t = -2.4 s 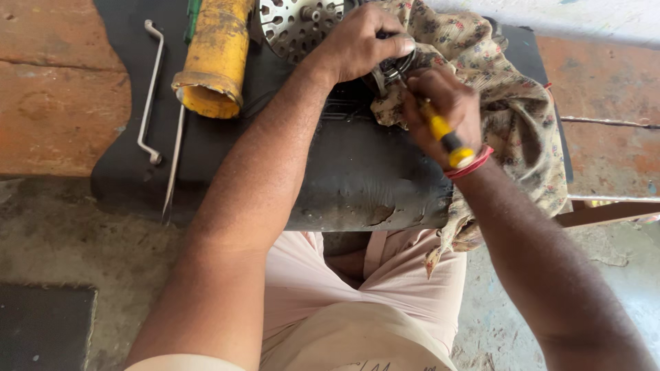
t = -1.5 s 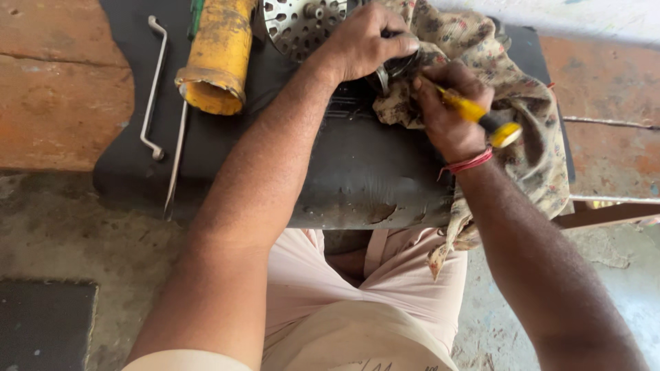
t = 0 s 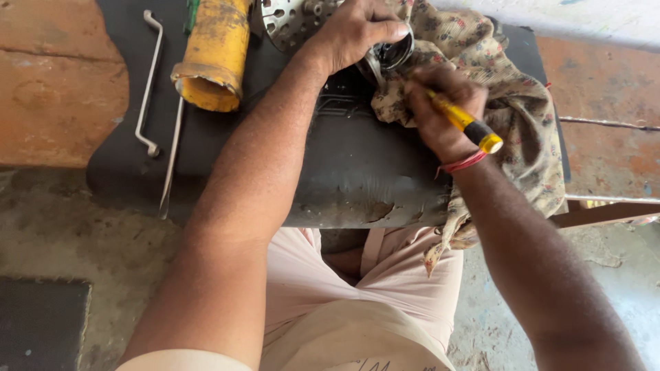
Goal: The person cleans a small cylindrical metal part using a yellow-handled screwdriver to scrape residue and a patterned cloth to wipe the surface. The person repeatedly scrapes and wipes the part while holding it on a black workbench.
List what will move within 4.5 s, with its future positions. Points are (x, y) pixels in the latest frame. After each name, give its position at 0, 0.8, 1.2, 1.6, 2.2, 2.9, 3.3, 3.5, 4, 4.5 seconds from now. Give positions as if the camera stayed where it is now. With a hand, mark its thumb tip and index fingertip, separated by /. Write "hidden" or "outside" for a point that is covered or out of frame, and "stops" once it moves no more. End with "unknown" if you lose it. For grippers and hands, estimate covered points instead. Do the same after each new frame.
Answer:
yellow-handled screwdriver: (445, 108) (436, 111) (436, 110) (458, 101) (449, 106) (482, 139) (462, 183) (530, 188) (473, 183) (512, 112)
floral patterned cloth: (493, 108) (493, 108) (493, 108) (493, 108) (493, 108) (493, 108) (490, 107) (484, 106) (487, 104) (480, 102)
left hand: (401, 32)/(387, 38) (398, 30)/(387, 38) (397, 29)/(394, 32) (400, 25)/(394, 33) (402, 36)/(400, 26) (404, 39)/(397, 20) (409, 38)/(400, 24) (410, 33)/(399, 19) (411, 28)/(400, 15) unknown
right hand: (412, 80)/(411, 72) (406, 88)/(410, 81) (405, 85)/(410, 78) (417, 79)/(420, 72) (412, 80)/(417, 75) (465, 94)/(469, 94) (444, 158)/(455, 143) (495, 148)/(498, 144) (459, 159)/(450, 150) (480, 86)/(487, 82)

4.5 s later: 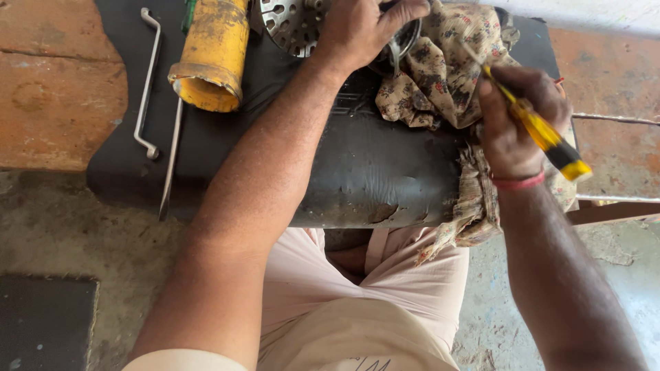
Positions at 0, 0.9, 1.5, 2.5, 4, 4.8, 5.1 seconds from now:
small cylindrical metal housing: (396, 38) (402, 40) (404, 47) stops
yellow-handled screwdriver: (524, 113) (509, 112) (448, 108) (459, 96) (476, 81) (452, 107) (477, 87)
right hand: (490, 85)/(498, 81) (480, 84)/(483, 83) (430, 84)/(433, 80) (428, 81)/(431, 79) (432, 71)/(434, 75) (429, 88)/(432, 82) (437, 71)/(437, 69)

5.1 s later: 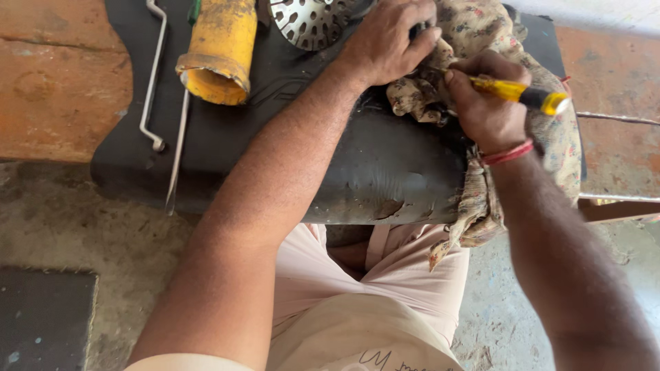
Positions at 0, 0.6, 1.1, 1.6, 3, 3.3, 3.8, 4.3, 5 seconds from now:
small cylindrical metal housing: (417, 45) (416, 46) (413, 46) (413, 47) (411, 61) (411, 63) (412, 63) (412, 57) (409, 57)
yellow-handled screwdriver: (489, 87) (470, 95) (510, 155) (488, 203) (484, 90) (493, 70) (515, 71) (522, 56) (496, 72)
left hand: (439, 32)/(429, 22) (436, 34)/(428, 26) (430, 28)/(421, 22) (436, 39)/(422, 15) (437, 37)/(429, 35) (440, 42)/(430, 37) (438, 46)/(432, 29) (440, 42)/(429, 28) (443, 39)/(429, 30)
right hand: (449, 69)/(449, 68) (441, 82)/(443, 83) (488, 113)/(498, 111) (473, 171)/(479, 160) (445, 74)/(447, 77) (450, 62)/(453, 65) (450, 66)/(451, 71) (454, 64)/(455, 62) (444, 71)/(448, 72)

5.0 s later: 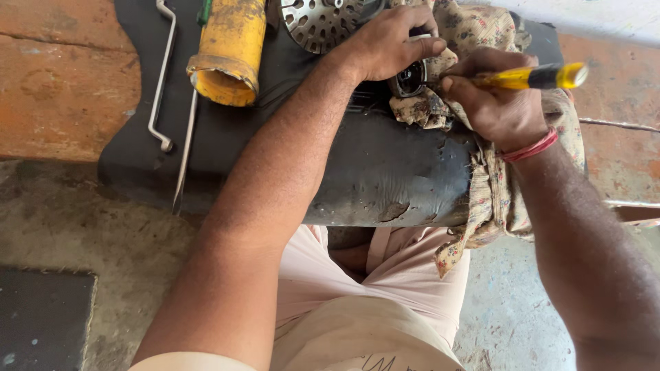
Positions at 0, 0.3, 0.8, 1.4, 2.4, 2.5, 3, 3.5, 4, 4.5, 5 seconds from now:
yellow-handled screwdriver: (495, 79) (514, 74) (494, 103) (503, 112) (518, 136) (508, 142) (460, 201) (481, 127) (456, 126) (503, 67) (462, 114)
left hand: (444, 48)/(430, 39) (445, 51)/(430, 40) (467, 62)/(430, 57) (463, 61)/(425, 61) (460, 46)/(426, 45) (455, 36)/(422, 43) (436, 31)/(410, 44) (430, 39)/(417, 43) (438, 39)/(425, 31) (438, 40)/(420, 40) (433, 36)/(423, 33)
right hand: (445, 79)/(449, 79) (456, 70)/(459, 73) (449, 93)/(449, 92) (452, 99)/(451, 100) (473, 104)/(480, 102) (475, 112)/(482, 107) (441, 170)/(444, 164) (448, 101)/(460, 95) (434, 102)/(441, 96) (455, 70)/(461, 73) (437, 86)/(444, 89)

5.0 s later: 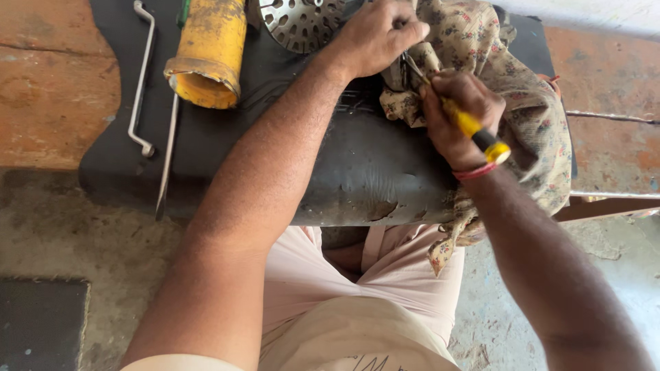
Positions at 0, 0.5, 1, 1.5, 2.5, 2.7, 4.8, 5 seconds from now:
small cylindrical metal housing: (398, 59) (400, 44) (401, 43) (396, 44) (393, 42) (399, 47) (415, 21) (442, 19)
yellow-handled screwdriver: (454, 111) (474, 93) (464, 99) (481, 111) (632, 68) (573, 101) stops
floral patterned cloth: (495, 105) (495, 105) (495, 105) (495, 105) (495, 105) (495, 105) (476, 91) (482, 91)
left hand: (424, 32)/(414, 28) outside outside (405, 0)/(406, 2) (402, 3)/outside (409, 12)/(405, 21) outside outside
right hand: (428, 83)/(436, 85) (436, 67)/(444, 66) (429, 67)/(439, 65) (453, 77)/(463, 77) (621, 77)/(642, 67) (621, 138)/(622, 143) (413, 54)/(433, 46) (434, 38)/(458, 27)

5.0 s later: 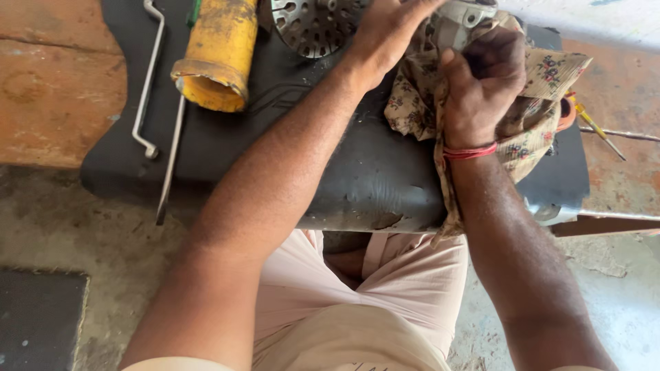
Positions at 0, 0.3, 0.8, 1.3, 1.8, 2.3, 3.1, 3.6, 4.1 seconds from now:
small cylindrical metal housing: (454, 25) (435, 26) (431, 27) (428, 28) (433, 34) (427, 30) (429, 30) (434, 31) (411, 19)
floral patterned cloth: (493, 103) (492, 102) (490, 105) (487, 104) (476, 106) (483, 107) (491, 102) (493, 102) (487, 105)
left hand: (437, 3)/outside outside/(422, 4) unknown
right hand: (444, 46)/(470, 36) (412, 82)/(415, 56) (410, 81)/(407, 65) (405, 76)/(401, 60) (417, 74)/(412, 48) (410, 82)/(402, 59) (415, 89)/(412, 64) (419, 85)/(412, 69) (499, 61)/(500, 42)

